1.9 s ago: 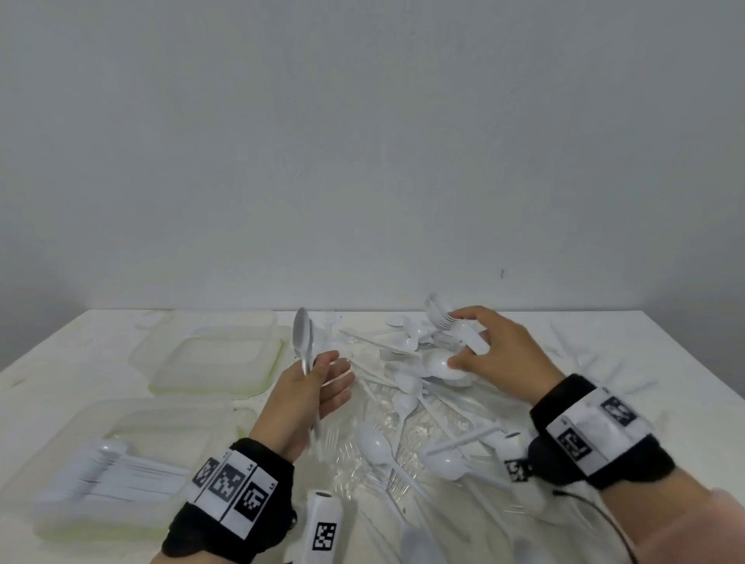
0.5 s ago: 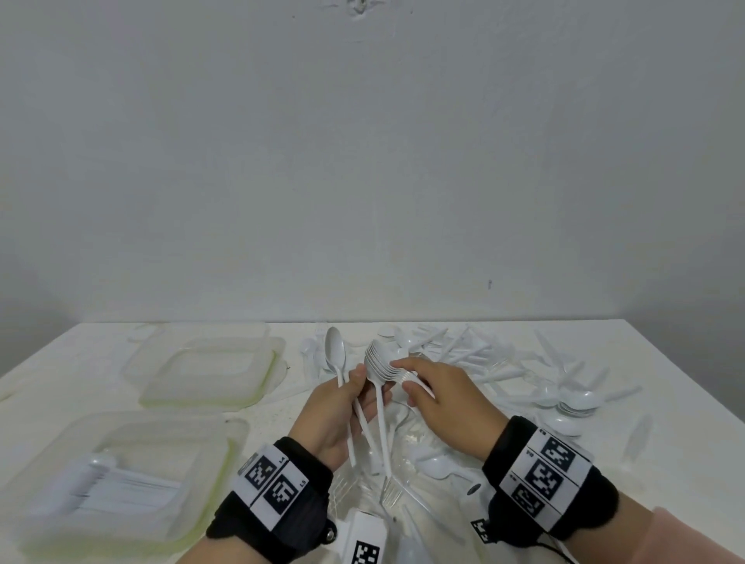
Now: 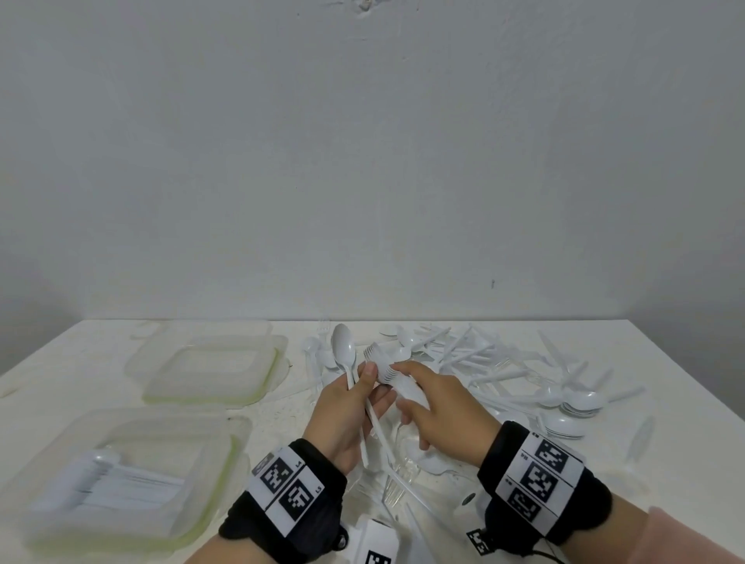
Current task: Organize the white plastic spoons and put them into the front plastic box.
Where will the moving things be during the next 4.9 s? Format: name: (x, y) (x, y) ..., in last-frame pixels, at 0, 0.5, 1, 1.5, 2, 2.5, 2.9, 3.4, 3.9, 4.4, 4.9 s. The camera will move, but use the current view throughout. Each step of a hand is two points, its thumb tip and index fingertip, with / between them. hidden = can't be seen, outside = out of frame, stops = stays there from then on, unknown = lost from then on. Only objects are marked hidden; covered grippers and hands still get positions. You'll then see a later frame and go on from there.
stack of white plastic spoons: (400, 379) (408, 326) (409, 335) (406, 346) (398, 373) (393, 387) (377, 385) (326, 388) (188, 390) (107, 418) (112, 415)
pair of white plastic spoons: (353, 384) (388, 402) (401, 417) (405, 429) hidden hidden hidden hidden hidden hidden hidden
left hand: (373, 361)/(389, 363) (411, 392)/(428, 398) (389, 366)/(412, 388) (396, 370)/(412, 384) (363, 344)/(381, 350) (363, 345)/(378, 353) (340, 345)/(350, 356) (279, 352)/(292, 375) (137, 366)/(166, 385) (55, 392)/(92, 406) (67, 392)/(92, 397)
right hand: (396, 396)/(385, 362) (390, 359)/(395, 311) (399, 375)/(397, 327) (389, 381)/(392, 334) (380, 390)/(374, 356) (385, 402)/(370, 361) (386, 407)/(373, 358) (345, 407)/(318, 364) (217, 393)/(189, 368) (136, 437)/(112, 405) (128, 426)/(130, 402)

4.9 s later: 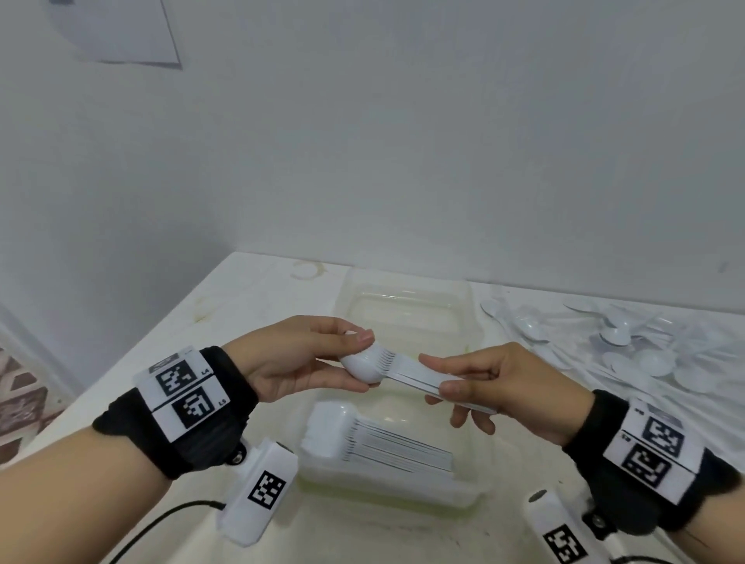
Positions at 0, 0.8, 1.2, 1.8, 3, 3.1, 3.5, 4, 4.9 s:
stack of white plastic spoons: (410, 373) (415, 362) (423, 363) (420, 370) (392, 398) (392, 398) (389, 399) (390, 405) (383, 416)
left hand: (369, 342)/(373, 348) (365, 339)/(358, 337) (314, 377)/(350, 387) (338, 433)/(355, 405) (339, 424)/(347, 419) (338, 422)/(346, 418) (338, 424)/(348, 420) (339, 425)/(350, 420) (340, 426)/(341, 403)
right hand: (438, 389)/(414, 360) (446, 378)/(425, 348) (456, 376)/(432, 348) (449, 381)/(426, 353) (453, 434)/(412, 391) (458, 447)/(411, 396) (470, 430)/(416, 395) (417, 409)/(392, 394) (406, 428)/(382, 399)

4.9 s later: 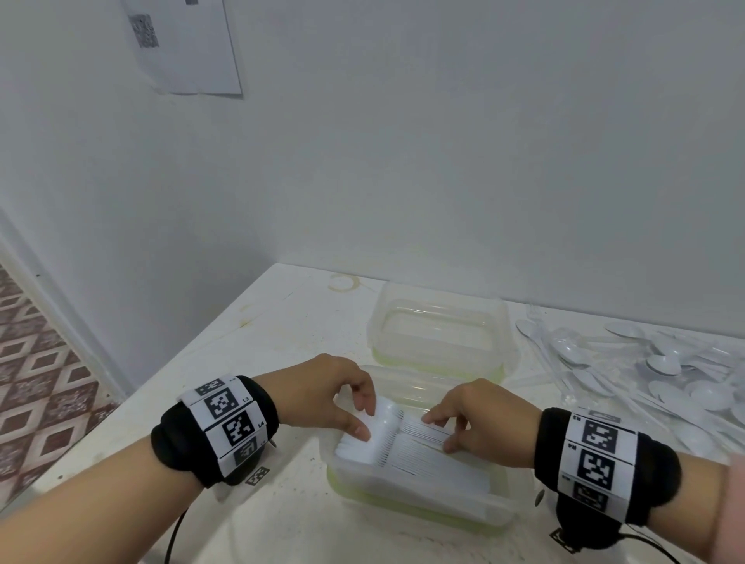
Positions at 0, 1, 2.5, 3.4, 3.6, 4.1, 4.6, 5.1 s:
left hand: (374, 434)/(375, 412) (370, 412)/(381, 396) (373, 411)/(377, 401) (378, 411)/(386, 395) (383, 412)/(387, 399) (385, 412)/(387, 402) (385, 421)/(387, 403) (387, 420)/(388, 402)
right hand: (439, 442)/(415, 412) (422, 425)/(406, 411) (424, 415)/(408, 405) (427, 408)/(410, 402) stops

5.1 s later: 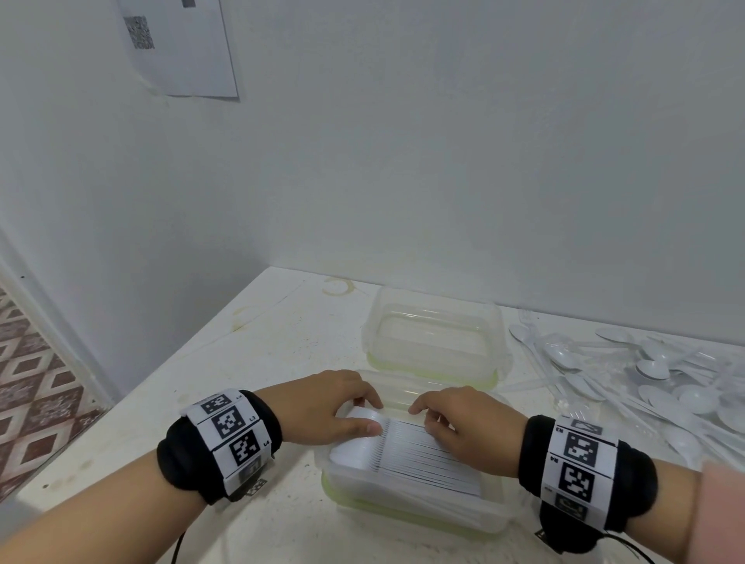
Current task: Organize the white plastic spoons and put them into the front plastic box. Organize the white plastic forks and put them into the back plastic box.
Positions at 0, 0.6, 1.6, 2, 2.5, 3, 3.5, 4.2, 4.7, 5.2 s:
left hand: (383, 425)/(384, 407) (382, 423)/(372, 418) (382, 433)/(392, 396) (378, 434)/(377, 413) (381, 432)/(377, 414) (378, 418)/(380, 397) (442, 387)/(432, 375) outside/(731, 519) outside outside
right hand: (423, 409)/(402, 402) (426, 414)/(406, 411) (424, 406)/(407, 394) (427, 423)/(422, 427) (424, 420)/(409, 407) (429, 406)/(413, 397) (599, 389)/(583, 393) outside outside outside

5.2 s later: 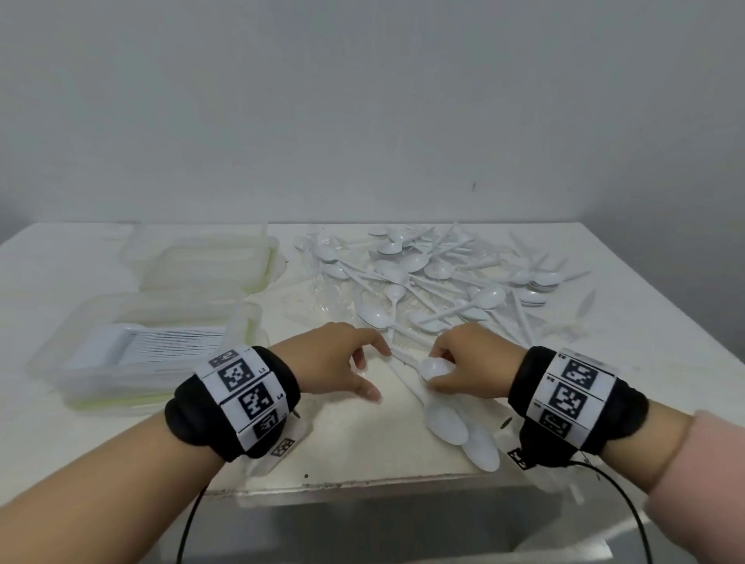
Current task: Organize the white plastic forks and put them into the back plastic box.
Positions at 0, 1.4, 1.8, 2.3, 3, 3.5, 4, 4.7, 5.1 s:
small bunch of white plastic spoons: (419, 364) (541, 347) (548, 324) (564, 306) (603, 285) (588, 256) (541, 241) (508, 238) (508, 235)
small bunch of white plastic spoons: hidden (436, 366) (453, 302) (425, 229) (492, 268) (467, 258) (406, 219) (385, 226) (385, 224)
left hand: (387, 395)/(394, 353) (440, 376)/(445, 368) (448, 310)/(464, 309) (441, 246)/(430, 241) (488, 287)/(484, 276) (471, 269)/(469, 274) (406, 227)/(409, 237) (399, 252)/(378, 242) (397, 242)/(382, 249)
right hand: (427, 379)/(442, 370) (564, 368)/(554, 362) (561, 347)/(545, 328) (572, 332)/(561, 317) (616, 312)/(607, 307) (593, 281)/(590, 272) (549, 260)/(543, 253) (514, 257)/(510, 253) (526, 254)/(522, 254)

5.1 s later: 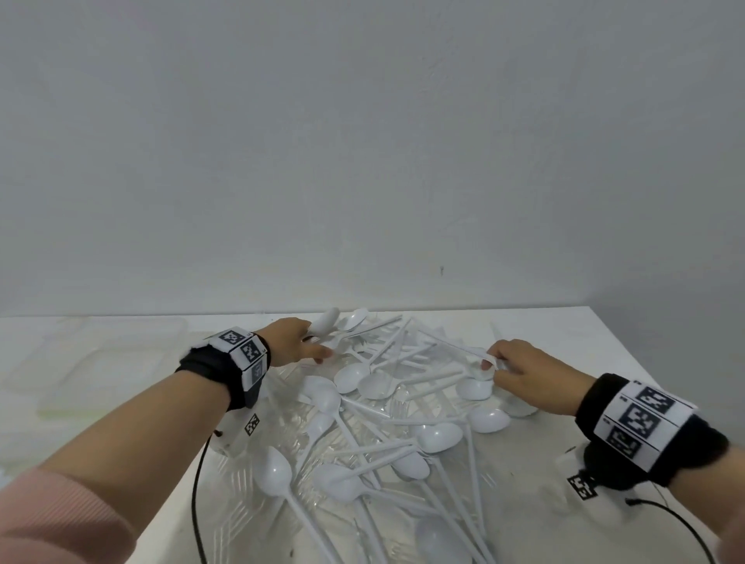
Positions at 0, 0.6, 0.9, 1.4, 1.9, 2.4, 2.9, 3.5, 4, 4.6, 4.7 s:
small bunch of white plastic spoons: (463, 350) (473, 393) (467, 398) (458, 390) (441, 404) (439, 378) (339, 401) (254, 422) (258, 417) (369, 331) (395, 317)
small bunch of white plastic spoons: (319, 329) (307, 338) (314, 340) (313, 347) (311, 351) (291, 351) (239, 353) (219, 352) (223, 350) (259, 348) (280, 347)
large white plastic spoon: (296, 506) (296, 506) (296, 506) (296, 506) (296, 506) (296, 506) (296, 506) (296, 506) (296, 505) (368, 420) (393, 405)
left hand: (332, 350)/(313, 360) (327, 359)/(312, 373) (334, 364)/(320, 377) (323, 370)/(315, 382) (336, 363)/(313, 380) (297, 371)/(293, 383) (249, 365)/(244, 382) (231, 360)/(222, 385) (240, 357)/(231, 383) (269, 359)/(263, 379) (291, 364)/(283, 375)
right hand: (490, 374)/(485, 374) (490, 433)/(474, 404) (483, 431)/(475, 408) (480, 428)/(477, 415) (466, 442)/(461, 421) (467, 396)/(449, 402) (346, 436)/(353, 432) (241, 498)/(273, 452) (268, 475)/(275, 469) (348, 391)/(360, 388) (373, 377)/(386, 374)

